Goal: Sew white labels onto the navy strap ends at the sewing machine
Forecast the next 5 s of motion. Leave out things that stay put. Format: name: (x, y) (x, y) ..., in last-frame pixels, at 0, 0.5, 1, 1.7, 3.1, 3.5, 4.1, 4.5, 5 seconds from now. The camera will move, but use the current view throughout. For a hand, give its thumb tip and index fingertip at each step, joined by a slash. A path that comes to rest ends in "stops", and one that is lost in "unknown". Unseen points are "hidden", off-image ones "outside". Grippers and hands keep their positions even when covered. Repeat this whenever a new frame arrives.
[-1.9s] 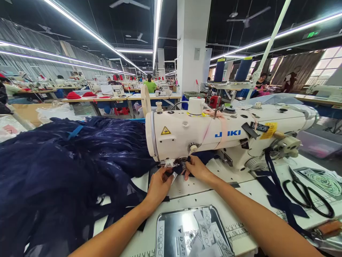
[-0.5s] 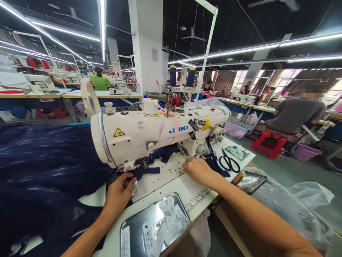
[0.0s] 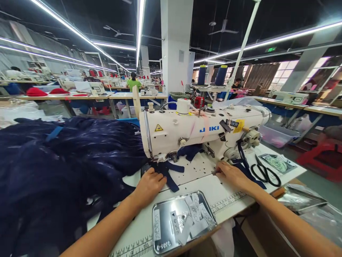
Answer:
navy strap with a white label on its end: (168, 176) (167, 175) (166, 169) (164, 169) (146, 158) (145, 161) (103, 194) (104, 200) (103, 201)
small white label: (215, 171) (172, 169) hidden hidden hidden hidden hidden (178, 173) (174, 178)
left hand: (163, 178)/(164, 183) (162, 177)/(164, 180) (161, 173)/(164, 174) (161, 176)/(165, 169) (144, 154)/(147, 150) (142, 152)/(141, 152) (105, 206)/(103, 215) (105, 215)/(104, 222) (104, 217)/(103, 224)
right hand: (219, 173)/(217, 174) (173, 168)/(178, 172) (176, 166)/(175, 169) (169, 167)/(172, 172) unknown

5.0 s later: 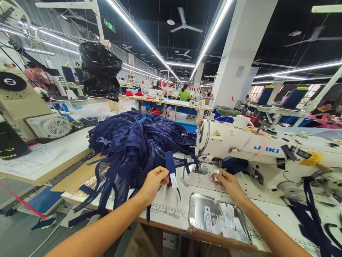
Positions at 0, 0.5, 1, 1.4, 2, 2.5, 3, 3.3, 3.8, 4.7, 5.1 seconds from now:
navy strap with a white label on its end: (170, 163) (172, 163) (198, 183) (199, 185) (203, 186) (205, 180) (205, 179) (204, 180) (178, 186) stops
small white label: (216, 174) (216, 176) (218, 179) (215, 191) (217, 187) (224, 177) (221, 178) (218, 177) (183, 180) (173, 181) (173, 181)
left hand: (170, 172)/(167, 176) (172, 171)/(169, 175) (185, 184)/(190, 186) (187, 176)/(193, 172) (189, 178)/(193, 178) (196, 182)/(195, 188) (197, 182)/(194, 185) (195, 181)/(194, 184) (169, 183)/(174, 180) (160, 196)/(173, 192) (161, 197)/(173, 192)
right hand: (215, 173)/(216, 179) (214, 173)/(221, 181) (218, 176)/(216, 184) (214, 188)/(213, 197) (216, 185)/(219, 195) (225, 175)/(227, 183) (221, 174)/(227, 184) (217, 173)/(224, 183) (189, 186)/(186, 189) (175, 182)/(169, 183) (175, 181)/(169, 183)

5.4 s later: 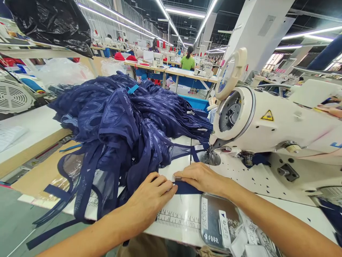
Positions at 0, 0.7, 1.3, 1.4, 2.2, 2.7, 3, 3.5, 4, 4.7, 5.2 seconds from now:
navy strap with a white label on its end: (185, 187) (177, 186) (178, 185) (178, 185) (179, 184) (181, 181) (181, 180) (182, 180) (199, 170) (212, 164) (205, 155)
small white label: (177, 178) (183, 187) (178, 178) (178, 178) (177, 182) (178, 185) (180, 186) (215, 182) (247, 179) (249, 186) (249, 186)
left hand: (161, 199)/(176, 190) (164, 199)/(174, 197) (166, 204)/(175, 195) (167, 204)/(176, 195) (166, 203)/(175, 193) (166, 203)/(176, 193) (166, 204)/(175, 193) (165, 200)/(173, 193) (189, 178)/(188, 180) (207, 175)/(204, 174) (203, 177)/(201, 172)
right hand: (181, 179)/(173, 179) (185, 188)/(180, 183) (181, 180)/(175, 176) (181, 179)/(175, 176) (181, 183)/(174, 179) (183, 186)/(176, 187) (184, 187)/(178, 191) (196, 184)/(188, 180) (260, 187)/(253, 187) (219, 192)/(218, 196) (200, 169)/(204, 170)

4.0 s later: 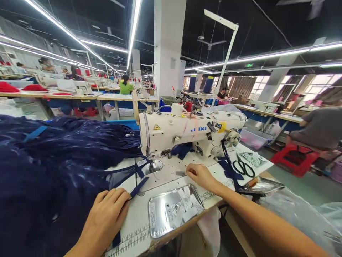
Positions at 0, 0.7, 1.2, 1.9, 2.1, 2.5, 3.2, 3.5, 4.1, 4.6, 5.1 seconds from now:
navy strap with a white label on its end: (138, 188) (142, 177) (135, 173) (134, 171) (134, 171) (133, 173) (136, 174) (134, 179) (135, 176) stops
left hand: (129, 200)/(131, 203) (137, 188)/(141, 188) (133, 191)/(136, 188) (132, 189)/(134, 184) (133, 190)/(135, 187) (133, 193)/(136, 187) (133, 191)/(137, 190) (131, 191)/(134, 194) (130, 192)/(135, 192) (130, 194)/(136, 192) (129, 196)/(135, 196)
right hand: (188, 173)/(186, 175) (152, 195)/(152, 198) (134, 186)/(138, 185) (136, 187)/(136, 189) (135, 187)/(134, 189) (135, 187)/(135, 190) (134, 189)/(136, 190) (132, 199)/(136, 199) (135, 190)/(135, 191) (134, 190)/(135, 192) (135, 192)/(137, 194)

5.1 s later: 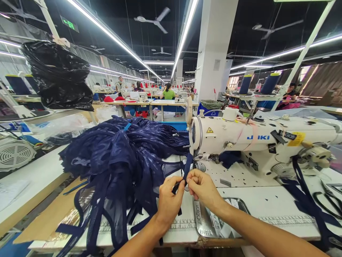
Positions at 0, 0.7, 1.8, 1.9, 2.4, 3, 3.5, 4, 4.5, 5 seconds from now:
navy strap with a white label on its end: (188, 168) (186, 167) (190, 171) (188, 179) (193, 176) (189, 171) (204, 164) (211, 180) (208, 181) (208, 178)
left hand: (182, 182)/(186, 183) (182, 178)/(184, 183) (188, 180)/(188, 184) (190, 181)/(189, 185) (181, 185)/(185, 190) (182, 181)/(181, 183) (192, 171)/(194, 172) (195, 180)/(200, 181) (197, 183)/(196, 173) (197, 178)/(200, 181)
right hand: (187, 180)/(188, 182) (189, 178)/(188, 180) (195, 176)/(195, 178) (192, 176)/(193, 179) (193, 226)/(199, 233) (221, 213)/(220, 220) (186, 202)/(183, 184) (225, 168)/(228, 194) (214, 183)/(216, 187) (215, 177)/(215, 181)

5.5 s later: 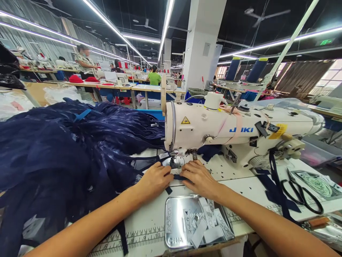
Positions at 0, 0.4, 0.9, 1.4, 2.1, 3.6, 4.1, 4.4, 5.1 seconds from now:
navy strap with a white label on its end: (178, 177) (176, 180) (172, 190) (173, 201) (162, 207) (177, 177) (175, 173) stops
left hand: (170, 177)/(170, 182) (173, 180)/(174, 183) (170, 186)/(168, 194) (168, 206)/(161, 217) (155, 204)/(155, 209) (168, 180)/(172, 180) (168, 174)/(170, 174) stops
right hand: (183, 178)/(182, 179) (180, 180)/(181, 185) (176, 187)/(178, 195) (181, 191)/(181, 202) (173, 214)/(174, 221) (184, 175)/(183, 179) (180, 175)/(177, 175) (179, 176)/(173, 176) (182, 175)/(175, 177)

